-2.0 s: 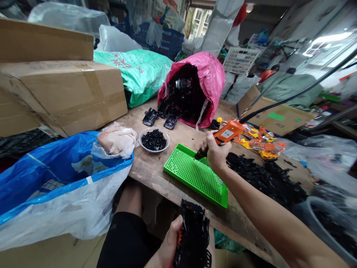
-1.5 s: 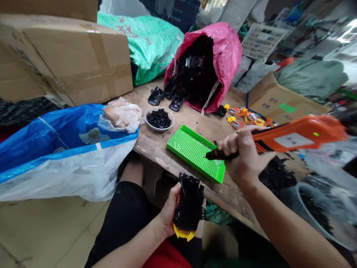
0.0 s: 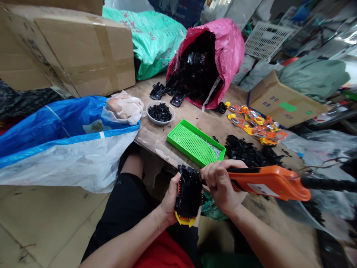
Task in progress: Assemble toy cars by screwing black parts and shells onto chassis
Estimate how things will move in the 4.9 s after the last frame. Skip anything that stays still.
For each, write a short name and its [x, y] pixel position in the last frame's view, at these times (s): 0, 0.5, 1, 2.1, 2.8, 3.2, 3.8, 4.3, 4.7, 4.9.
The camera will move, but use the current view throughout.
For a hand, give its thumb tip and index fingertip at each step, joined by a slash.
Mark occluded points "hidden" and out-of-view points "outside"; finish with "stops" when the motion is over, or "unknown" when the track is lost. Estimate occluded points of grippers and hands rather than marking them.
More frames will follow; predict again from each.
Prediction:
black toy car with yellow bumper: [188, 195] [188, 195] [186, 195] [185, 188] [186, 187] [185, 189] [186, 192] stops
orange electric screwdriver: [252, 181] [246, 177] [260, 141] [219, 106] [219, 106] [225, 104] [247, 143] [227, 161] [224, 161] [222, 161]
left hand: [179, 171]/[198, 181] [180, 172]/[198, 181] [179, 170]/[201, 182] [180, 168]/[197, 176] [182, 169]/[195, 173] [180, 167]/[199, 179] [180, 169]/[199, 182] [179, 170]/[199, 183] [179, 171]/[199, 180] [180, 170]/[197, 179]
right hand: [217, 167]/[219, 171] [213, 164]/[217, 170] [231, 131]/[235, 139] [208, 103]/[211, 109] [207, 103]/[210, 109] [213, 101]/[216, 106] [220, 138]/[226, 151] [202, 157]/[207, 161] [199, 158]/[204, 160] [198, 158]/[203, 160]

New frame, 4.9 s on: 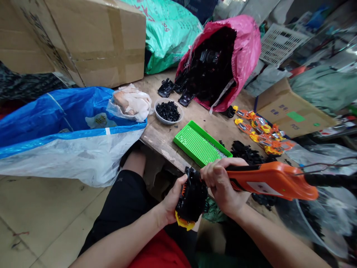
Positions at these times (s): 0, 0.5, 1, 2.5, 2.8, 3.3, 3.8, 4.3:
black toy car with yellow bumper: [192, 198] [192, 198] [193, 199] [179, 202] [178, 200] [175, 193] [173, 185] [166, 179]
orange electric screwdriver: [255, 179] [236, 179] [237, 174] [289, 110] [284, 109] [318, 80] stops
left hand: [186, 174]/[203, 185] [187, 174]/[204, 186] [188, 175]/[204, 186] [172, 174]/[194, 184] [169, 173]/[191, 185] [164, 167]/[187, 179] [161, 165]/[181, 172] [148, 165]/[172, 164]
right hand: [214, 167]/[219, 169] [209, 165]/[215, 169] [208, 161]/[213, 164] [247, 113]/[257, 106] [247, 112]/[256, 107] [237, 148]/[249, 132] [176, 211]/[167, 205] [175, 207]/[168, 200]

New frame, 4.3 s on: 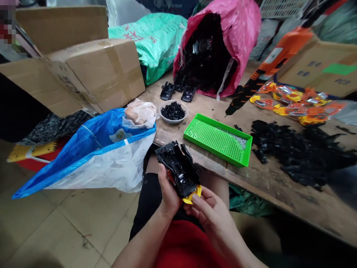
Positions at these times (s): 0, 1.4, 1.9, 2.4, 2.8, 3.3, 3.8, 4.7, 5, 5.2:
black toy car with yellow bumper: [180, 171] [182, 190] [194, 195] [202, 195] [203, 194] [214, 208] [215, 206] [212, 214] [211, 209] [211, 210]
long black plastic car part: hidden hidden hidden hidden hidden hidden hidden [260, 125] [257, 157] [254, 163]
left hand: [161, 161]/[183, 157] [169, 199]/[171, 194] [185, 184]/[188, 181] [190, 189]/[203, 189] [190, 183]/[206, 191] [206, 182]/[232, 204] [206, 187]/[229, 199] [203, 186]/[233, 207] [202, 185]/[230, 205] [200, 184]/[228, 205]
right hand: [192, 194]/[187, 190] [201, 175]/[193, 171] [208, 173]/[200, 172] [205, 185]/[199, 181] [207, 183]/[200, 180] [236, 173]/[225, 174] [265, 124]/[259, 122] [268, 127]/[261, 126] [263, 158]/[258, 159] [263, 170]/[253, 167]

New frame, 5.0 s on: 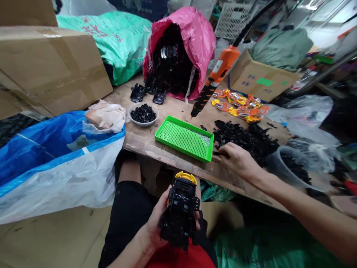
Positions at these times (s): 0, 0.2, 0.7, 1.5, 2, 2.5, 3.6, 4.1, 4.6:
black toy car with yellow bumper: [181, 210] [181, 210] [181, 210] [184, 214] [184, 216] [183, 217] [183, 198] [179, 201] [177, 204]
long black plastic car part: [218, 153] [217, 158] [218, 157] [186, 179] [188, 181] [186, 180] [185, 183] [181, 181] [177, 175]
left hand: [172, 187]/[197, 202] [171, 186]/[196, 202] [174, 187]/[196, 199] [176, 188]/[198, 206] stops
right hand: [223, 154]/[219, 155] [223, 163]/[216, 162] [222, 160]/[218, 163] [190, 181]/[184, 180] [189, 184]/[185, 184] [183, 184]/[180, 180] [188, 195]/[181, 184] [182, 193]/[178, 183] [177, 180]/[174, 174]

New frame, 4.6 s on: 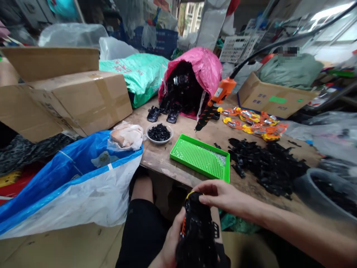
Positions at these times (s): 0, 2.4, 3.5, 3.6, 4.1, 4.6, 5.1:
black toy car with yellow bumper: [197, 231] [186, 216] [186, 219] [186, 220] [186, 224] stops
long black plastic car part: [196, 197] [184, 194] stops
small black plastic clip: hidden hidden [166, 133] [170, 136] [192, 154] [197, 157] [196, 156]
left hand: [182, 207]/[204, 217] [175, 211]/[185, 206] [171, 207]/[183, 204] [170, 208]/[183, 206] [174, 205]/[196, 213] [176, 207]/[198, 213] [177, 206]/[198, 211]
right hand: [196, 202]/[191, 195] [160, 134]/[160, 130] [168, 137]/[166, 133] [171, 138]/[169, 136] [195, 154]/[192, 156] [201, 157]/[196, 159] [198, 156]/[196, 157]

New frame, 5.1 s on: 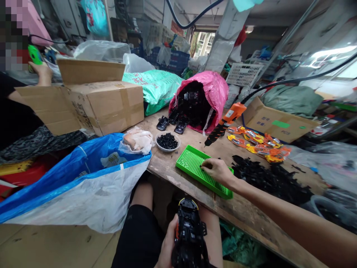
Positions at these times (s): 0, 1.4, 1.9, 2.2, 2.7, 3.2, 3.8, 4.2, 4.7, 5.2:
black toy car with yellow bumper: [189, 234] [192, 243] [193, 244] [193, 245] [193, 245] [194, 247] [192, 244] [188, 234] [187, 227] [190, 222]
orange electric screwdriver: [225, 121] [225, 121] [225, 121] [225, 121] [225, 121] [225, 121] [225, 121] [225, 121] [222, 119] [219, 125]
long black plastic car part: [188, 203] hidden hidden hidden hidden hidden hidden [186, 200] [186, 196] [189, 196]
left hand: [180, 213]/[200, 222] [181, 217]/[201, 221] [181, 217]/[198, 218] [180, 217]/[196, 217] [181, 218]/[200, 222] [182, 218]/[200, 222] [181, 216]/[200, 223] [177, 212]/[198, 223] [179, 207]/[195, 213] [176, 207]/[185, 205]
right hand: [203, 167]/[201, 168] [192, 211]/[191, 215] [191, 214]/[192, 217] [191, 212]/[191, 216] [193, 212]/[192, 215] [192, 213]/[192, 216] [192, 208]/[190, 212] [222, 151]/[228, 148] [210, 124]/[216, 120] [206, 126]/[207, 125]

